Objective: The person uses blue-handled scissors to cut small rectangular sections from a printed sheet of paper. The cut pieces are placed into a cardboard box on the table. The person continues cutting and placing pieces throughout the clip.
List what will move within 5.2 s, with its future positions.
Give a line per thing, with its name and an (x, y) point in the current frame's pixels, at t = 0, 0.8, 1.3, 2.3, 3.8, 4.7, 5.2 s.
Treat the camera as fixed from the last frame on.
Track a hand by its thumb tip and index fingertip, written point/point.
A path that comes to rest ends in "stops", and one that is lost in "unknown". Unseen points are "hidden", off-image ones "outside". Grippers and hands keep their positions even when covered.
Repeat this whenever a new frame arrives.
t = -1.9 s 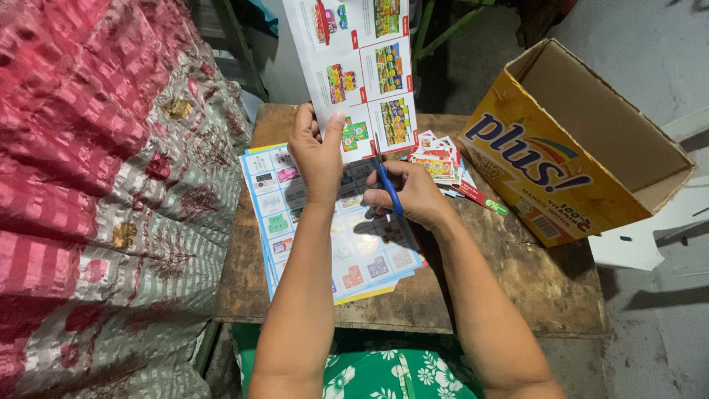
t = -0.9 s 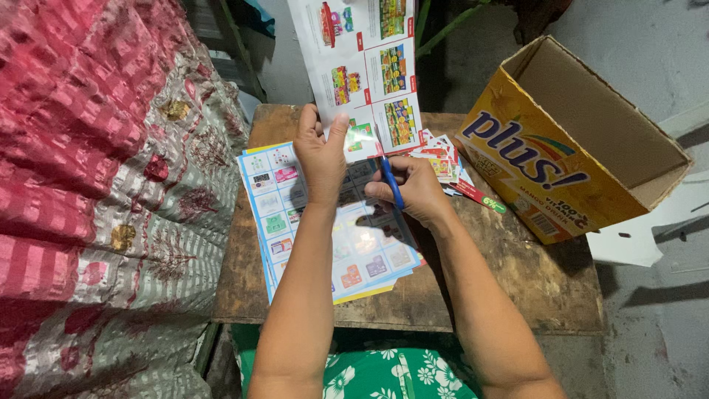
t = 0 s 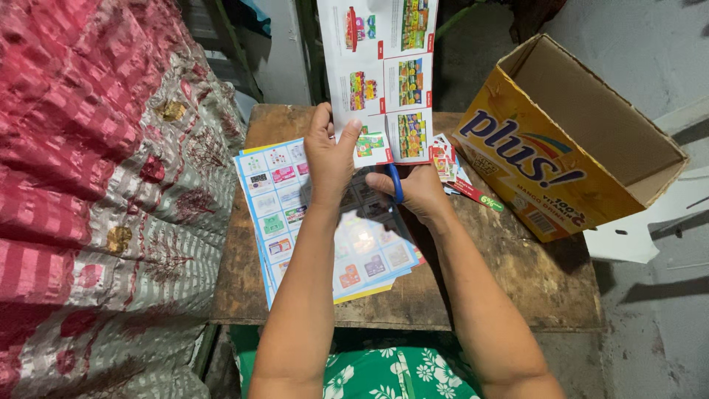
blue-handled scissors: (394, 173) (392, 180) (379, 190) (390, 177) (398, 167) (392, 175) (392, 171)
white printed sheet with red, yellow and green product pictures: (374, 84) (358, 103) (331, 105) (366, 119) (380, 127) (368, 160) (371, 165)
left hand: (358, 120)/(350, 113) (352, 118)/(343, 103) (320, 113)/(309, 103) (359, 127)/(351, 107) (380, 134)/(372, 116) (362, 128)/(352, 112) (369, 137)/(361, 120)
right hand: (368, 178)/(376, 149) (366, 191)/(375, 163) (372, 211)/(370, 209) (370, 196)/(366, 173) (374, 178)/(376, 158) (367, 188)/(366, 168) (368, 186)/(367, 168)

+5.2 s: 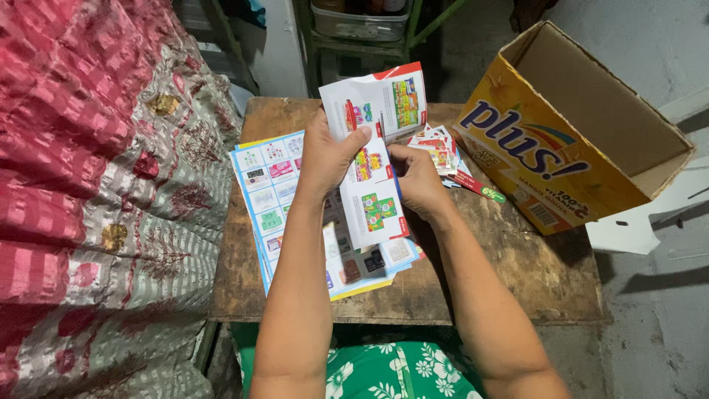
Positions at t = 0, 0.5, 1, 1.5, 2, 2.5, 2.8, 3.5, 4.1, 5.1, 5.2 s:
blue-handled scissors: (391, 164) (393, 165) (384, 164) (389, 163) (391, 162) (382, 161) (420, 137) (416, 177) (408, 175) (440, 142) (440, 142)
white printed sheet with red, yellow and green product pictures: (369, 157) (367, 169) (361, 180) (363, 187) (364, 193) (347, 189) (388, 213) stops
paper strip with snack packet pictures: hidden hidden hidden hidden hidden (388, 169) (388, 169) (388, 169) (389, 164) (375, 125) (374, 123)
left hand: (368, 129)/(359, 112) (375, 137)/(367, 117) (353, 110)/(350, 111) (366, 118)/(358, 122) (372, 123)/(365, 133) (349, 117)/(343, 120) (313, 131)/(275, 102) (367, 145)/(355, 130) (378, 151)/(359, 121) (322, 105)/(289, 81) (321, 106)/(284, 82)
right hand: (367, 179)/(366, 161) (369, 177)/(369, 156) (365, 186)/(364, 169) (366, 176)/(366, 158) (366, 172)/(366, 153) (364, 176)/(366, 167) (394, 148)/(402, 147) (404, 200)/(400, 189) (397, 198)/(395, 191) (416, 166)/(420, 151) (414, 167)/(419, 147)

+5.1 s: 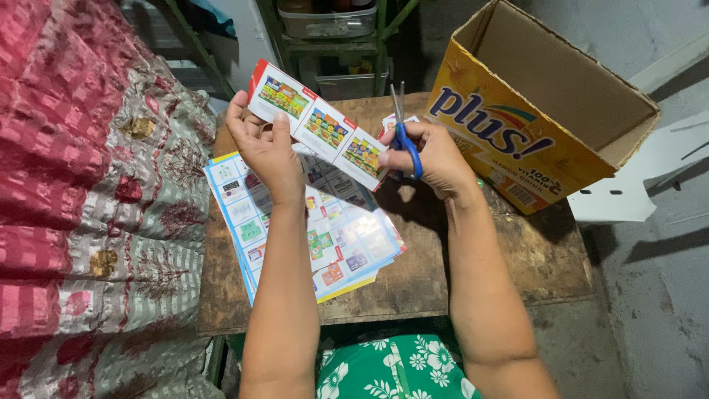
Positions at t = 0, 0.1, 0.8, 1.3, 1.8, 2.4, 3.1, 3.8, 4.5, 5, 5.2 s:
blue-handled scissors: (402, 135) (401, 136) (395, 137) (418, 123) (432, 112) (403, 131) (415, 121) (375, 145) stops
paper strip with snack packet pictures: (326, 129) (324, 127) (327, 130) (353, 150) (363, 168) (317, 120) (312, 112) (279, 120) (277, 121) (278, 117) (284, 117)
left hand: (280, 114)/(244, 94) (279, 114)/(238, 95) (331, 122)/(275, 84) (359, 140)/(318, 81) (370, 167)/(354, 94) (311, 115)/(294, 99) (347, 122)/(345, 116) (323, 116)/(321, 111) (321, 115)/(317, 110) (320, 114)/(319, 112) (326, 115)/(324, 113)
right hand: (381, 163)/(385, 147) (379, 164)/(382, 143) (378, 167)/(380, 149) (395, 141)/(397, 126) (411, 128)/(411, 117) (379, 156)/(384, 129) (389, 138)/(398, 122) (352, 172)/(359, 147) (352, 166)/(362, 150) stops

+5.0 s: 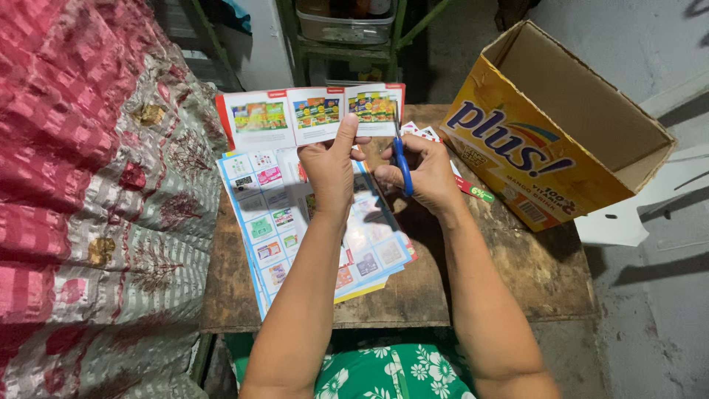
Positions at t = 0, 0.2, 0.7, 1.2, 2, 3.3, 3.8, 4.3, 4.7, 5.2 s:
blue-handled scissors: (399, 151) (402, 150) (402, 150) (405, 149) (411, 146) (404, 147) (390, 160) (388, 162) (386, 164) (382, 166)
paper strip with snack packet pictures: (317, 115) (322, 115) (321, 117) (326, 117) (331, 115) (324, 106) (311, 93) (323, 92) (320, 89) (334, 91)
left hand: (350, 117)/(347, 114) (355, 118)/(353, 116) (356, 118)/(353, 115) (360, 120)/(358, 117) (363, 120)/(361, 118) (348, 115)/(349, 118) (328, 110)/(331, 109) (335, 111)/(336, 112) (333, 110)/(334, 111) (341, 111)/(341, 110)
right hand: (377, 173)/(387, 160) (379, 169)/(388, 157) (377, 166)/(388, 156) (380, 162)/(389, 153) (385, 157)/(387, 143) (384, 167)/(384, 149) (370, 182)/(378, 173) (370, 185)/(376, 173) (369, 190)/(376, 177) (367, 190)/(371, 177)

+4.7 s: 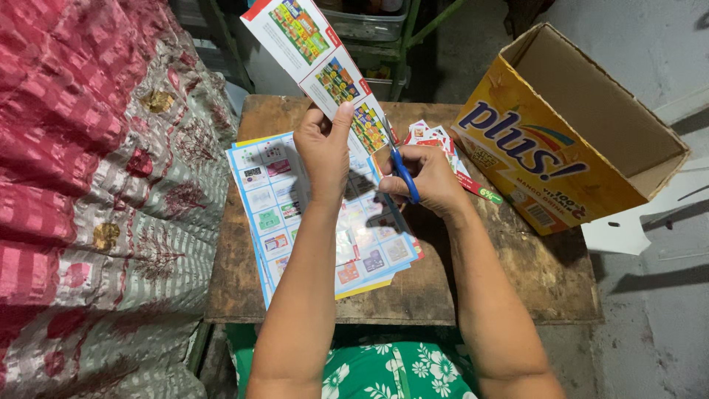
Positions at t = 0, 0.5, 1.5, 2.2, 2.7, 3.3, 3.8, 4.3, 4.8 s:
paper strip with snack packet pictures: (335, 83) (349, 85) (358, 88) (365, 90) (373, 86) (382, 97) (380, 107) (380, 108) (373, 123)
left hand: (347, 104)/(348, 105) (355, 106)/(355, 105) (364, 112)/(364, 111) (368, 114)/(369, 110) (357, 105)/(355, 103) (383, 133)/(369, 93) (380, 130)/(366, 92) (379, 131)/(367, 95) (375, 127)/(354, 90)

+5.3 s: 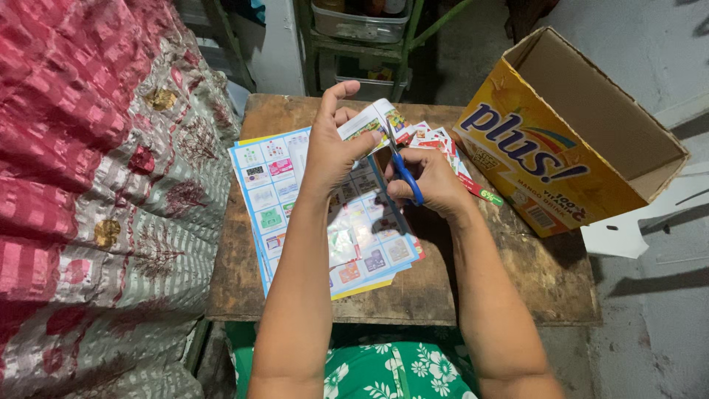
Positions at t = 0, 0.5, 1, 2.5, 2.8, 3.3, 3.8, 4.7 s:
paper strip with snack packet pictures: (377, 122) (379, 126) (381, 133) (363, 112) (369, 111) (378, 119) stops
left hand: (379, 136)/(358, 85) (380, 143)/(364, 90) (382, 150)/(370, 93) (365, 116)/(366, 105) (370, 117)/(374, 107) (382, 126)/(388, 121) stops
right hand: (389, 191)/(391, 178) (388, 192)/(390, 179) (386, 192)/(388, 180) (409, 189)/(385, 182) (410, 185)/(387, 178) (413, 182)/(391, 168) (413, 180)/(391, 165) (407, 186)/(390, 171)

